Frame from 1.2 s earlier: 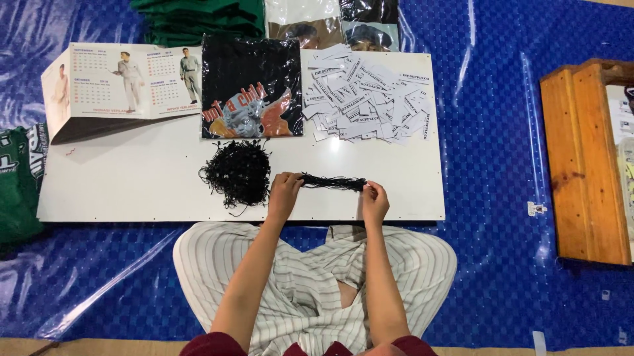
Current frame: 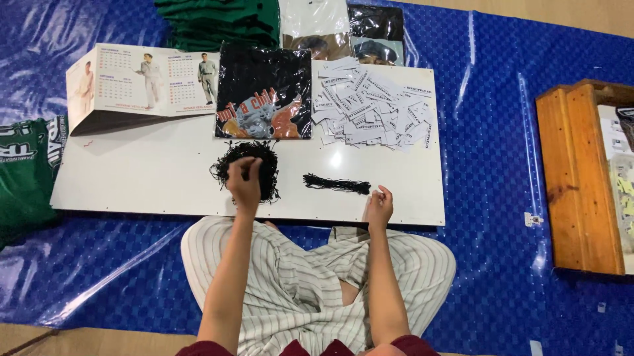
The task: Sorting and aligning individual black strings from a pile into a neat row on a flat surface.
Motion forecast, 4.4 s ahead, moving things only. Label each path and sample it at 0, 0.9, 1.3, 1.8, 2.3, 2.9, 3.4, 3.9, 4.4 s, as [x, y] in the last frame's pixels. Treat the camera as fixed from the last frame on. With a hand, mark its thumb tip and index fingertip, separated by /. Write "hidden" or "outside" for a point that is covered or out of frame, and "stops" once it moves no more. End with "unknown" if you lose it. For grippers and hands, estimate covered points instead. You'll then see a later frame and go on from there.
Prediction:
thin black string: hidden [299, 205] [334, 200] [340, 188] [338, 184] hidden hidden hidden hidden
thin black string: hidden hidden hidden hidden hidden hidden hidden [277, 175] [292, 204]
left hand: [259, 159]/[253, 160] [322, 216]/[322, 214] [311, 201]/[310, 199] [308, 186]/[308, 183] [308, 181]/[309, 179] [310, 184]/[311, 179] [283, 179]/[279, 170] [283, 179]/[278, 178] [324, 211]/[323, 209]
right hand: [375, 193]/[378, 187] [325, 214]/[324, 212] [360, 203]/[359, 203] [374, 188]/[375, 189] [368, 185]/[371, 186] [370, 189]/[373, 188] [371, 194]/[373, 192] [370, 197]/[371, 195] [327, 207]/[326, 204]

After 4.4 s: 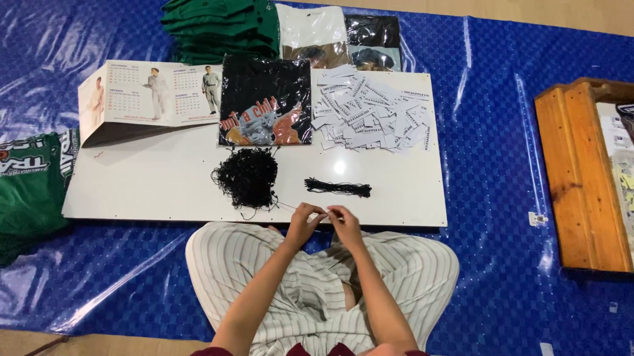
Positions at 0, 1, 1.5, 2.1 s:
thin black string: [294, 208] [337, 203] [338, 194] [335, 193]
left hand: [326, 214]/[325, 212] [308, 199]/[307, 196] [310, 194]/[306, 193] [306, 190]/[302, 185]
right hand: [328, 210]/[327, 207] [369, 205]/[370, 204] [367, 197]/[370, 199] [366, 195]/[371, 199]

